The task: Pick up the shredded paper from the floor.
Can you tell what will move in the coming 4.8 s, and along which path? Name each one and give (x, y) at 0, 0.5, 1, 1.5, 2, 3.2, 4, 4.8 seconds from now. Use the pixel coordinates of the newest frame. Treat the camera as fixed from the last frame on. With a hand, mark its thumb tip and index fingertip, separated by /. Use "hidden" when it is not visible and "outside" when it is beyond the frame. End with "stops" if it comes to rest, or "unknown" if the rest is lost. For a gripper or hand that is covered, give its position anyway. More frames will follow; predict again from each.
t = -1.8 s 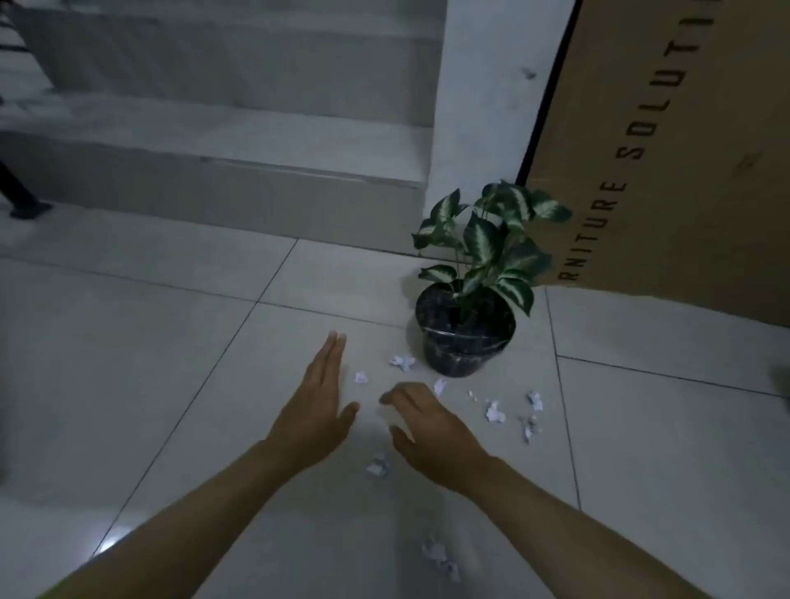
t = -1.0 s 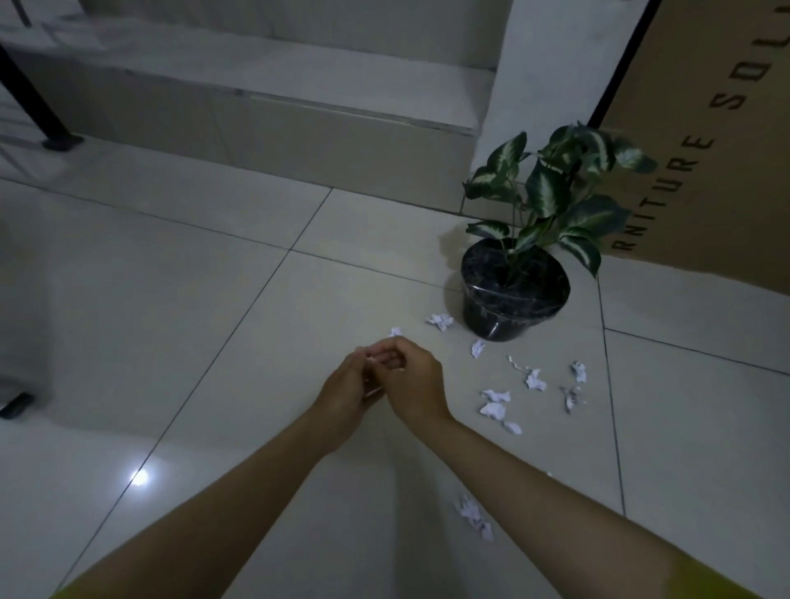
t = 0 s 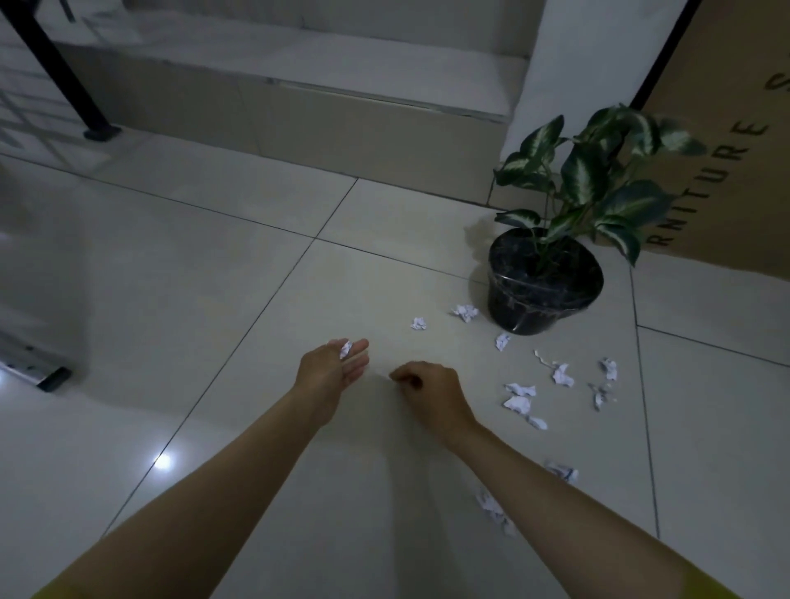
bunch of shredded white paper: (346, 351) (407, 337) (372, 313) (402, 324) (440, 309) (482, 327) (466, 338) (511, 351)
white paper scrap: (418, 324) (424, 321) (431, 319) (439, 316) hidden hidden hidden hidden
left hand: (346, 345)/(360, 343) (406, 317)/(436, 326) (369, 301)/(389, 316) (397, 298)/(404, 316) (450, 300)/(477, 311) (464, 310)/(499, 318) (465, 329)/(472, 326) (505, 331)/(530, 331)
right hand: (400, 378)/(392, 376) (416, 342)/(405, 331) (426, 336)/(411, 303) (442, 318)/(437, 308) (456, 323)/(454, 302) (490, 324)/(484, 310) (504, 368)/(490, 335) (534, 344)/(517, 330)

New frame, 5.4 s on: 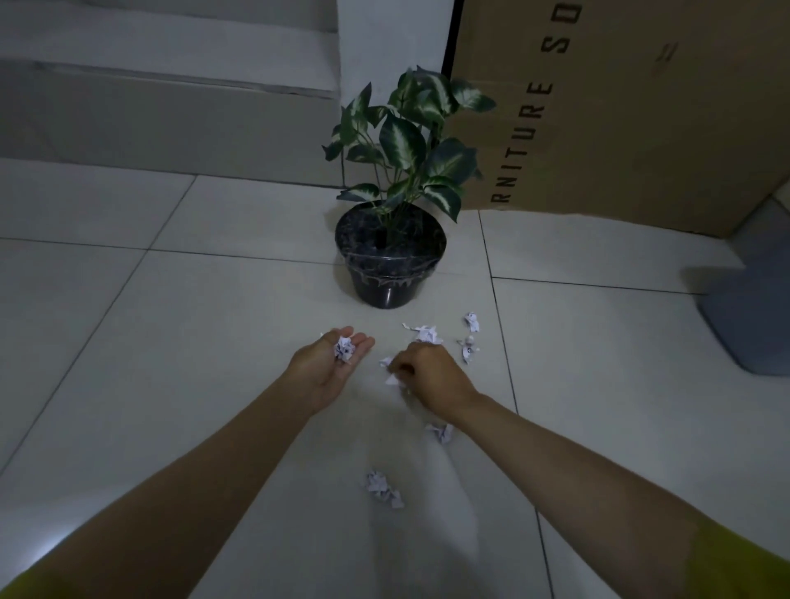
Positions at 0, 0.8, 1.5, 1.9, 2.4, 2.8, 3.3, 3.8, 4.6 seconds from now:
bunch of shredded white paper: (344, 350) (347, 355) (351, 351) (371, 348) (364, 358) (356, 358) (346, 370) (334, 360) (358, 353)
white paper scrap: (383, 489) (383, 489) (380, 377) (379, 330) hidden hidden hidden hidden hidden
left hand: (340, 334)/(354, 334) (351, 341)/(367, 340) (354, 329)/(363, 328) (367, 324)/(393, 328) (366, 334)/(375, 337) (356, 322)/(374, 341) (344, 338)/(359, 348) (341, 340)/(348, 336) (338, 312)/(361, 332)
right hand: (399, 371)/(392, 369) (369, 395)/(359, 374) (382, 377)/(375, 369) (388, 333)/(383, 318) (412, 413)/(423, 394) (437, 415)/(414, 404) (410, 385)/(410, 385) (404, 339)/(406, 339) (442, 328)/(435, 322)

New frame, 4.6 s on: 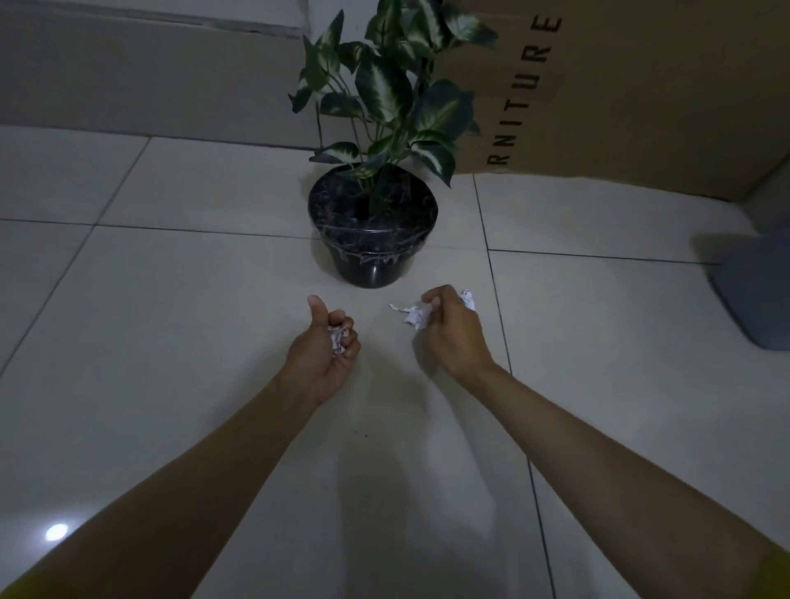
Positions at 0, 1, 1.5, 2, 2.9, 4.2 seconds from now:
bunch of shredded white paper: (339, 340) (385, 319) (382, 332) (375, 338) (363, 326) (366, 354)
white paper scrap: (468, 299) (468, 299) (468, 299) (468, 299) (468, 299) (417, 332)
left hand: (315, 294)/(342, 317) (378, 282)/(403, 295) (392, 309)/(401, 305) (377, 304)/(397, 305) (358, 293)/(378, 295) (373, 328)/(384, 317)
right hand: (435, 309)/(426, 302) (399, 300)/(396, 295) (449, 311)/(440, 295) (419, 322)/(421, 324) (414, 288)/(415, 309) (421, 330)/(412, 308)

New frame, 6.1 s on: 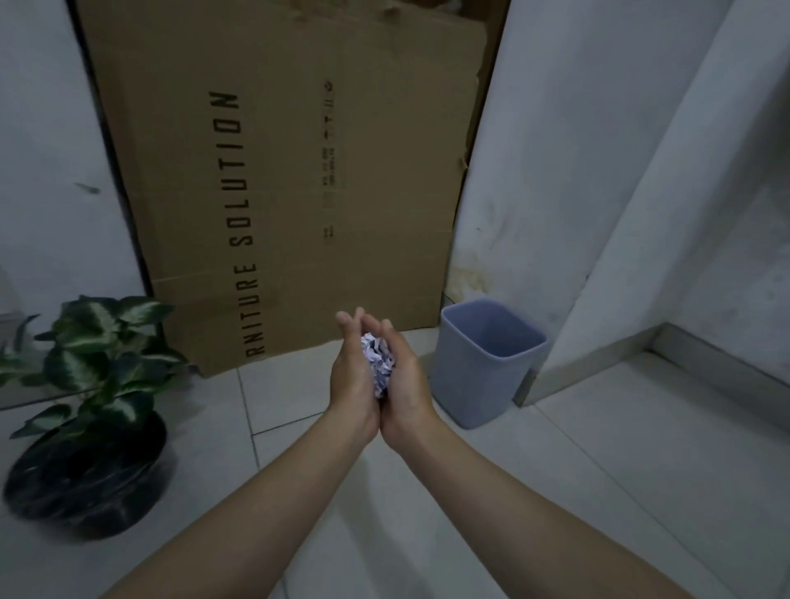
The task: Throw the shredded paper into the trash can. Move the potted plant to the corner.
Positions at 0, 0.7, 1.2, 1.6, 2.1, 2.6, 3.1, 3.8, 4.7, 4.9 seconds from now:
potted plant in black pot: (94, 426) (94, 426) (94, 426) (94, 426) (94, 426) (94, 426) (94, 426) (94, 426) (116, 419) (112, 420)
bunch of shredded white paper: (378, 362) (461, 333) (496, 320) (505, 326) hidden hidden hidden hidden hidden hidden

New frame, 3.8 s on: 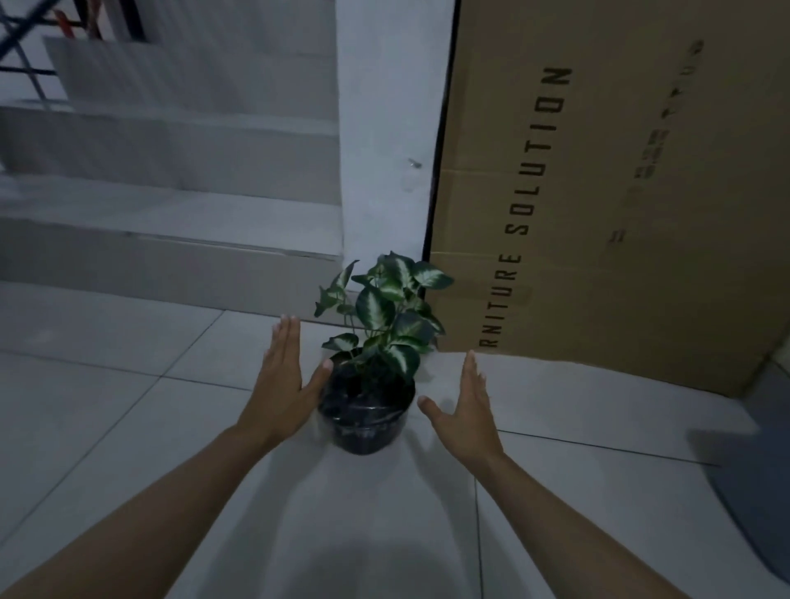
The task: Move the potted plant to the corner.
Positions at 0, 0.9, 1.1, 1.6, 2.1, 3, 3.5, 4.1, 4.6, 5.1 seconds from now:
potted plant in black pot: (372, 367) (367, 360) (366, 360) (369, 356) (376, 359) (426, 319) (552, 293) outside hidden hidden
left hand: (329, 357)/(293, 311) (328, 385)/(327, 369) (327, 382)/(330, 370) (304, 410)/(288, 409) (330, 391)/(339, 402) (368, 353)/(400, 349) (465, 337)/(501, 333) outside unknown
right hand: (419, 393)/(470, 348) (407, 383)/(412, 365) (405, 381)/(410, 366) (412, 400)/(398, 405) (412, 400)/(394, 404) (469, 370)/(438, 356) (617, 378)/(574, 371) unknown

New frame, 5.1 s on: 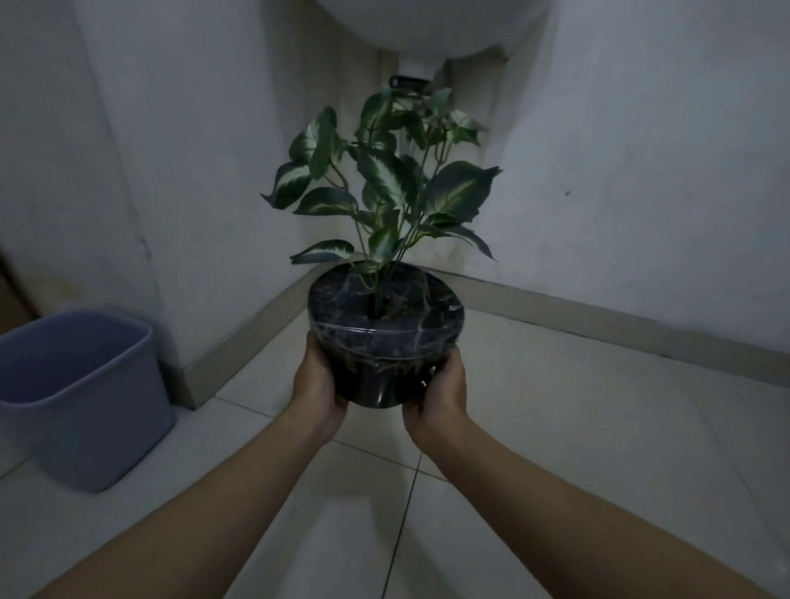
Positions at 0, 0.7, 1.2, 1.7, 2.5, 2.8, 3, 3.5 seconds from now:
potted plant in black pot: (385, 272) (380, 227) (334, 260) (320, 288) (317, 295) (324, 285) (326, 281) (323, 271)
left hand: (326, 320)/(355, 316) (344, 271)/(365, 268) (306, 287)/(322, 283) (291, 313)/(306, 306) (285, 316)/(293, 323) (283, 301)/(303, 309) (291, 295)/(304, 306) (289, 283)/(301, 300)
right hand: (432, 340)/(414, 340) (421, 270)/(405, 265) (374, 292)/(357, 292) (349, 317)/(336, 319) (337, 317)/(329, 315) (352, 302)/(340, 301) (351, 296)/(344, 290) (346, 287)/(344, 284)

